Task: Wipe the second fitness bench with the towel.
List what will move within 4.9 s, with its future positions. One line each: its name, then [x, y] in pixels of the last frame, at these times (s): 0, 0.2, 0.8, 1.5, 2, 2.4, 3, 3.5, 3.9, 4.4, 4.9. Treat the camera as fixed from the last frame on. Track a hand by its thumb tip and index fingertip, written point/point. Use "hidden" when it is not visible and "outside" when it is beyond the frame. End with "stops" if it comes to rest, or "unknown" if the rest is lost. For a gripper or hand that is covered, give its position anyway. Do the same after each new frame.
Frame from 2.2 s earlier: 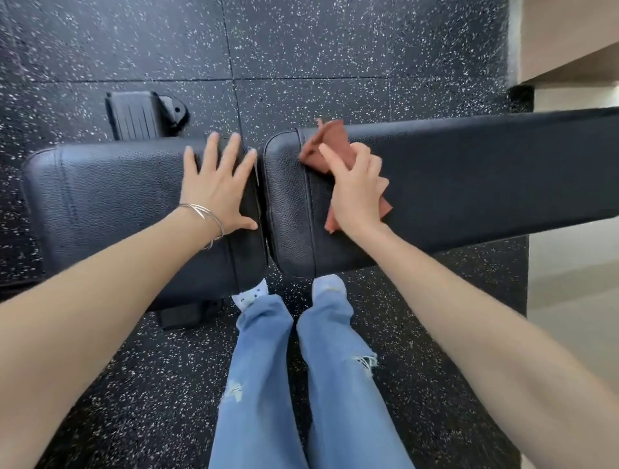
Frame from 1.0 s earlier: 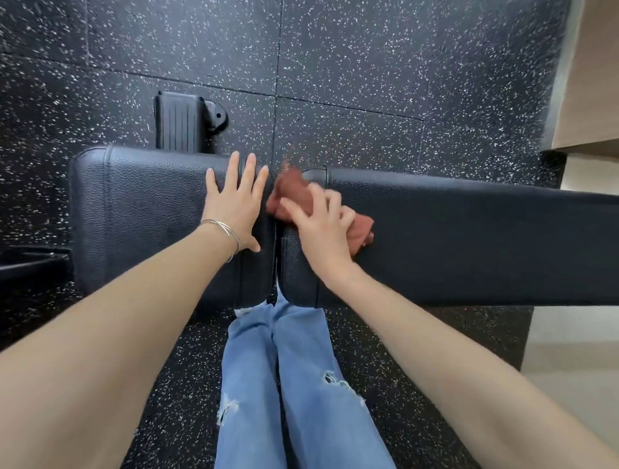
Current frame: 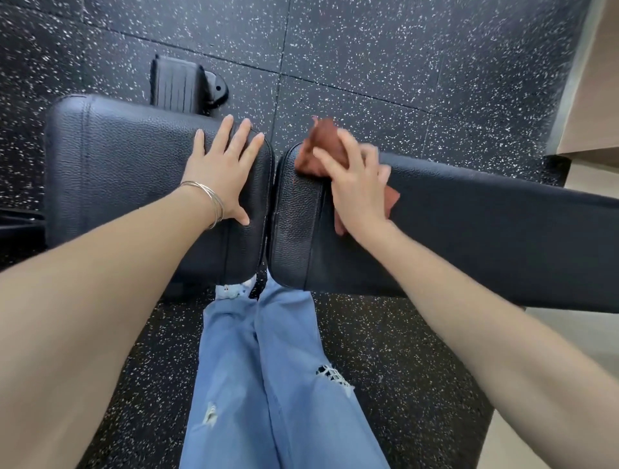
reddish-brown towel: [340, 169] [378, 161] [301, 209] [317, 215] [318, 316] [326, 252] [325, 286] [345, 164] [306, 294] [269, 158] [207, 270]
left hand: [249, 224]/[257, 129] [249, 224]/[259, 129] [248, 223]/[249, 133] [223, 272]/[240, 184] [224, 274]/[242, 185] [224, 274]/[242, 184] [225, 275]/[242, 183] [225, 272]/[241, 183] [224, 273]/[240, 184] [173, 249]/[186, 172] [125, 231]/[141, 153]
right hand: [338, 173]/[319, 153] [380, 163]/[362, 142] [293, 223]/[276, 203] [317, 220]/[302, 190] [321, 328]/[304, 303] [313, 252]/[300, 234] [327, 307]/[308, 284] [345, 151]/[323, 129] [311, 322]/[291, 286] [273, 153]/[257, 119] [178, 261]/[184, 242]

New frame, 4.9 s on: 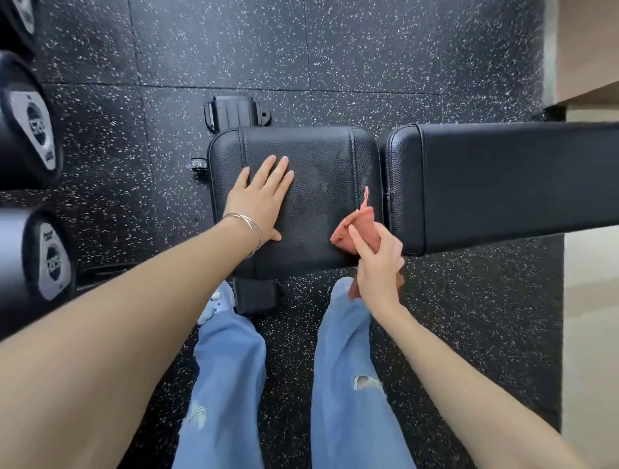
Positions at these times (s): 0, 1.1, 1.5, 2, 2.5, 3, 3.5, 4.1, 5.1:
reddish-brown towel: [365, 247] [364, 150] [340, 226] [301, 135] [356, 153] [244, 153] [263, 245] [258, 249] [305, 236]
left hand: [282, 234]/[290, 164] [280, 233]/[289, 164] [281, 235]/[289, 165] [248, 230]/[244, 169] [240, 226]/[233, 170] [202, 224]/[199, 184] [190, 222]/[177, 175] [238, 158]/[207, 129] [254, 153]/[239, 118]
right hand: [338, 246]/[335, 230] [372, 130]/[360, 108] [337, 239]/[321, 213] [299, 126]/[281, 101] [361, 142]/[353, 114] [249, 152]/[212, 133] [277, 260]/[239, 248] [257, 264]/[228, 256] [311, 245]/[285, 232]

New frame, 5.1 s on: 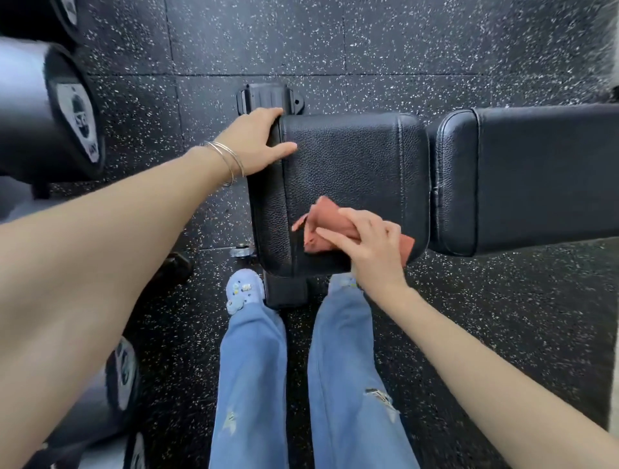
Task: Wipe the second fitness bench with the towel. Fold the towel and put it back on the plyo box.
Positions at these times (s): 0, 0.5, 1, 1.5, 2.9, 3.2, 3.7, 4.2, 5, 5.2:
reddish-brown towel: [346, 233] [338, 166] [318, 182] [303, 250] [325, 160] [312, 247] [378, 315] outside hidden hidden
left hand: [294, 145]/[279, 107] [279, 125]/[283, 105] [278, 129]/[281, 103] [277, 133]/[278, 105] [255, 178]/[246, 136] [248, 204]/[248, 159] [254, 237]/[261, 189] [571, 307]/[601, 51] unknown
right hand: [352, 243]/[325, 229] [334, 179]/[314, 143] [310, 188]/[286, 165] [284, 270]/[266, 260] [319, 174]/[291, 141] [313, 259]/[283, 259] [367, 324]/[336, 301] outside unknown

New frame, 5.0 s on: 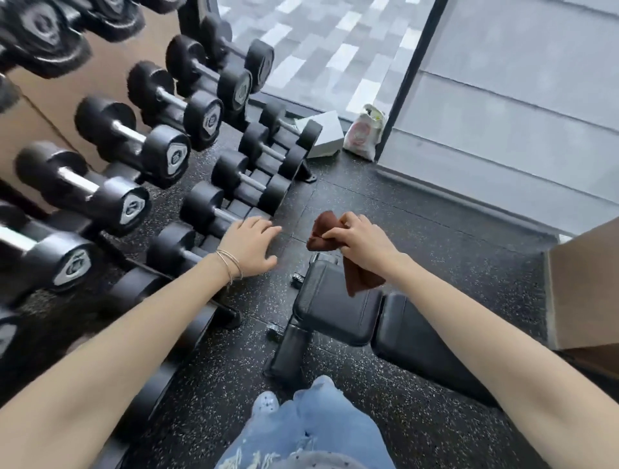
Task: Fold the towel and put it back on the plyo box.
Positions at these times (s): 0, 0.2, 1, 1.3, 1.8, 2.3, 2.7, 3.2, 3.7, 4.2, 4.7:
reddish-brown towel: [343, 251] [307, 254] [285, 296] [235, 399] outside outside outside hidden hidden hidden hidden
left hand: [276, 255]/[280, 223] [236, 268]/[234, 237] [222, 374]/[191, 352] outside outside unknown
right hand: [342, 246]/[323, 233] [302, 250]/[281, 239] [279, 294]/[250, 304] [225, 403]/[191, 435] outside outside unknown

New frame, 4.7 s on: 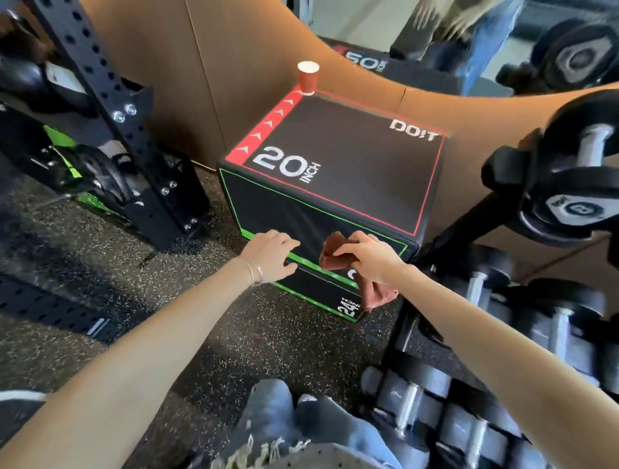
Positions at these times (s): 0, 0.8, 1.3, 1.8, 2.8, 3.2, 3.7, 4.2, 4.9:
reddish-brown towel: [358, 270] [364, 178] [368, 182] [369, 181] [364, 196] [365, 195] [367, 194] [369, 188] [374, 186]
left hand: [298, 261]/[299, 237] [312, 179]/[319, 168] [349, 187]/[355, 178] [345, 176]/[350, 178] [365, 185]/[366, 182] [360, 184]/[361, 177] [364, 178]/[364, 174] [361, 184]/[374, 177] [362, 189]/[377, 174]
right hand: [354, 259]/[334, 251] [365, 177]/[347, 169] [368, 202]/[378, 189] [384, 202]/[382, 194] [377, 189]/[380, 191] [378, 195]/[389, 190] [386, 190]/[392, 189] [379, 195]/[383, 186] [383, 193]/[389, 181]

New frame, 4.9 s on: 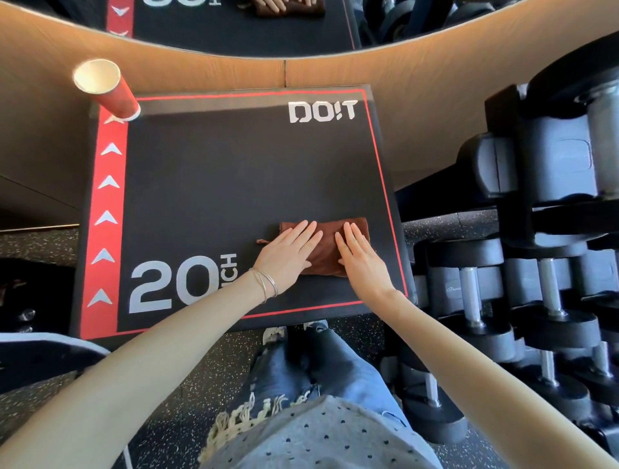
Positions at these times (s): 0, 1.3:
reddish-brown towel: [325, 247] [333, 148]
left hand: [312, 260]/[319, 226] [311, 147]/[320, 134]
right hand: [342, 254]/[340, 229] [361, 151]/[353, 143]

